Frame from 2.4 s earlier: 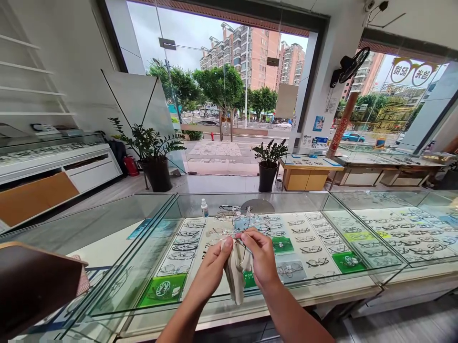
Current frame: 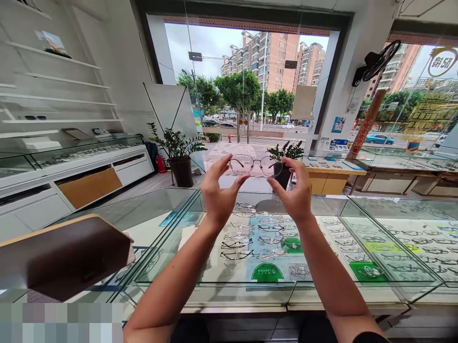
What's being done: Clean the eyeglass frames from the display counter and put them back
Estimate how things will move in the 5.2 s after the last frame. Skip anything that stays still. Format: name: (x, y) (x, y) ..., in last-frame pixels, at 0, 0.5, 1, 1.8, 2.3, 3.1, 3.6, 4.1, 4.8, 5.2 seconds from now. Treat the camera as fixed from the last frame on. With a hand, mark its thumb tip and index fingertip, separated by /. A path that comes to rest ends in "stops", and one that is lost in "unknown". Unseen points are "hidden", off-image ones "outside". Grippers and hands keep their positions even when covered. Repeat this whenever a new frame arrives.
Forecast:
dark thin-rimmed eyeglasses: (256, 165) (258, 170) (258, 171) (260, 172) (261, 170) (255, 180) (252, 194) (252, 197) (255, 202) (255, 206)
left hand: (248, 176)/(231, 156) (250, 179)/(235, 160) (252, 180)/(236, 162) (255, 179)/(239, 162) (255, 178)/(241, 161) (247, 187)/(236, 175) (248, 201)/(239, 190) (248, 201)/(241, 190) (254, 207)/(253, 193) (253, 208)/(252, 194)
right hand: (271, 179)/(282, 159) (273, 182)/(282, 165) (274, 183)/(283, 168) (276, 181)/(283, 168) (277, 180)/(284, 167) (272, 188)/(277, 174) (270, 195)/(266, 194) (270, 196)/(265, 196) (260, 204)/(260, 206) (258, 207)/(258, 210)

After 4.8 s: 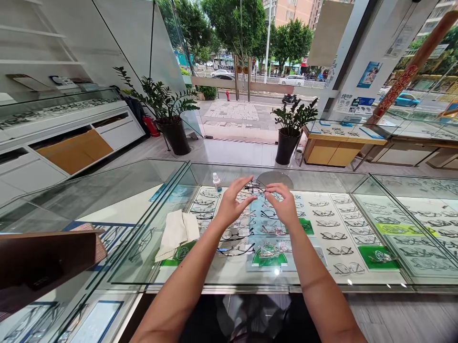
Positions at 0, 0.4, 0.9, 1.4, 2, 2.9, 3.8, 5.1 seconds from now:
dark thin-rimmed eyeglasses: (258, 190) (258, 196) (256, 187) (247, 184) (242, 202) (242, 208) (241, 208) hidden
rose-gold wire eyeglasses: hidden hidden hidden hidden (246, 187) (246, 187) (240, 187) (254, 249)
left hand: (257, 197)/(254, 176) (255, 200)/(253, 177) (259, 196)/(259, 197) (243, 187)/(243, 189) (240, 202)/(240, 204) (239, 205)/(240, 208) (237, 203)/(239, 205) (258, 232)/(255, 234)
right hand: (265, 193)/(264, 194) (263, 199)/(262, 200) (261, 195)/(258, 193) (261, 197)/(261, 208) (274, 187)/(284, 205) (261, 192)/(265, 205) (246, 189)/(246, 194) (277, 235)/(272, 230)

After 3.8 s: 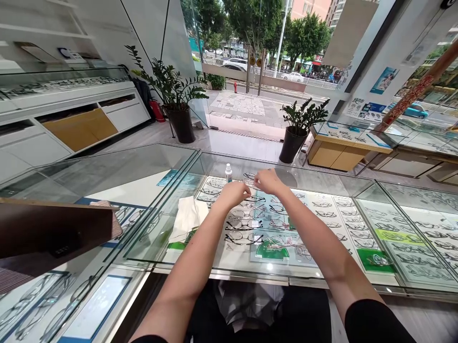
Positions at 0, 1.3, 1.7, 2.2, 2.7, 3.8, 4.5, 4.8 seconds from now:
rose-gold wire eyeglasses: (253, 179) (283, 235) (287, 274) (292, 274) (301, 275) (298, 254) (314, 274) (323, 277)
left hand: (248, 195)/(249, 197) (282, 221)/(275, 224) (282, 251)/(274, 248) (275, 256)/(266, 255) (259, 235)/(256, 230) (281, 262)/(279, 259) (235, 181)/(225, 169) (236, 179)/(230, 171)
right hand: (257, 183)/(257, 187) (302, 225)/(296, 221) (288, 254)/(284, 251) (294, 263)/(289, 260) (299, 262)/(299, 263) (314, 246)/(310, 243) (333, 259)/(327, 254) (341, 263)/(333, 255)

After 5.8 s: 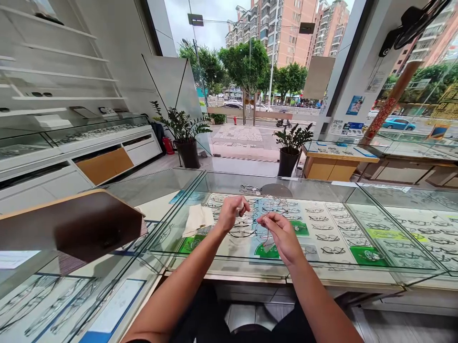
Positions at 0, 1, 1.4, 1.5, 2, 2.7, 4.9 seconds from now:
small white spray bottle: (239, 208) (245, 214) (253, 227) (256, 228) (252, 210) (235, 190) (217, 194)
left hand: (241, 195)/(244, 214) (256, 209)/(243, 220) (264, 226)/(251, 234) (266, 227)/(252, 234) (261, 206)/(246, 217) (242, 194)/(240, 198) unknown

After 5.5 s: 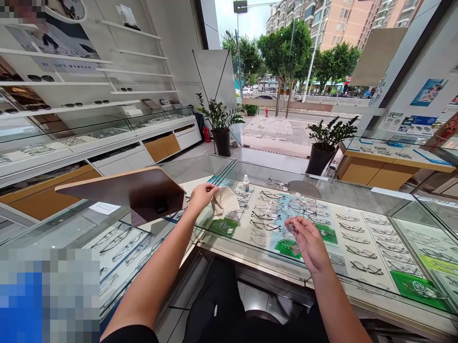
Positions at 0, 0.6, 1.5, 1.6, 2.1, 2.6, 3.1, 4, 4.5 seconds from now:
beige cleaning cloth: (225, 202) (231, 210) (280, 208) (281, 206) (279, 205) (284, 205) (285, 210) (285, 218) (279, 215)
rose-gold wire eyeglasses: (288, 232) (282, 233) (276, 221) (277, 220) (279, 219) (280, 218) (280, 218) (283, 226) (297, 219)
left hand: (216, 187)/(216, 190) (237, 182)/(231, 188) (278, 197)/(278, 200) (280, 197)/(277, 198) (284, 203)/(277, 197) (285, 206)/(283, 203) (281, 198)/(280, 209) (285, 203)/(282, 208) (276, 199)/(277, 211)
right hand: (295, 221)/(294, 222) (287, 222)/(285, 224) (280, 212)/(278, 215) (280, 213)/(278, 215) (282, 212)/(279, 215) (281, 213)/(277, 207) (283, 217)/(279, 212) (281, 221)/(281, 215) (302, 210)/(299, 211)

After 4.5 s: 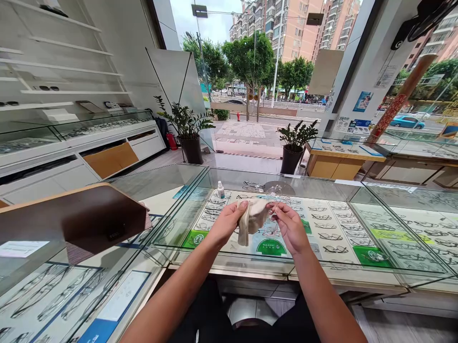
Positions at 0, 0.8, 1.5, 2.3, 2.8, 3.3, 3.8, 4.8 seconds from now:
beige cleaning cloth: (251, 216) (262, 227) (258, 229) (264, 232) (263, 232) (232, 218) (206, 210) (210, 192)
rose-gold wire eyeglasses: (271, 217) (264, 216) (260, 216) (261, 216) (262, 214) (271, 214) (272, 213) (276, 172)
left hand: (250, 202)/(253, 214) (270, 223)/(269, 217) (263, 214)/(260, 220) (261, 213)/(259, 224) (264, 214)/(261, 223) (224, 202)/(228, 210) (202, 200)/(197, 194) (265, 177)/(258, 161)
right hand: (275, 208)/(272, 210) (267, 208)/(265, 210) (263, 212)/(262, 212) (267, 211)/(265, 212) (265, 211)/(263, 213) (282, 205)/(279, 206) (281, 203)/(276, 206) (298, 161)/(290, 161)

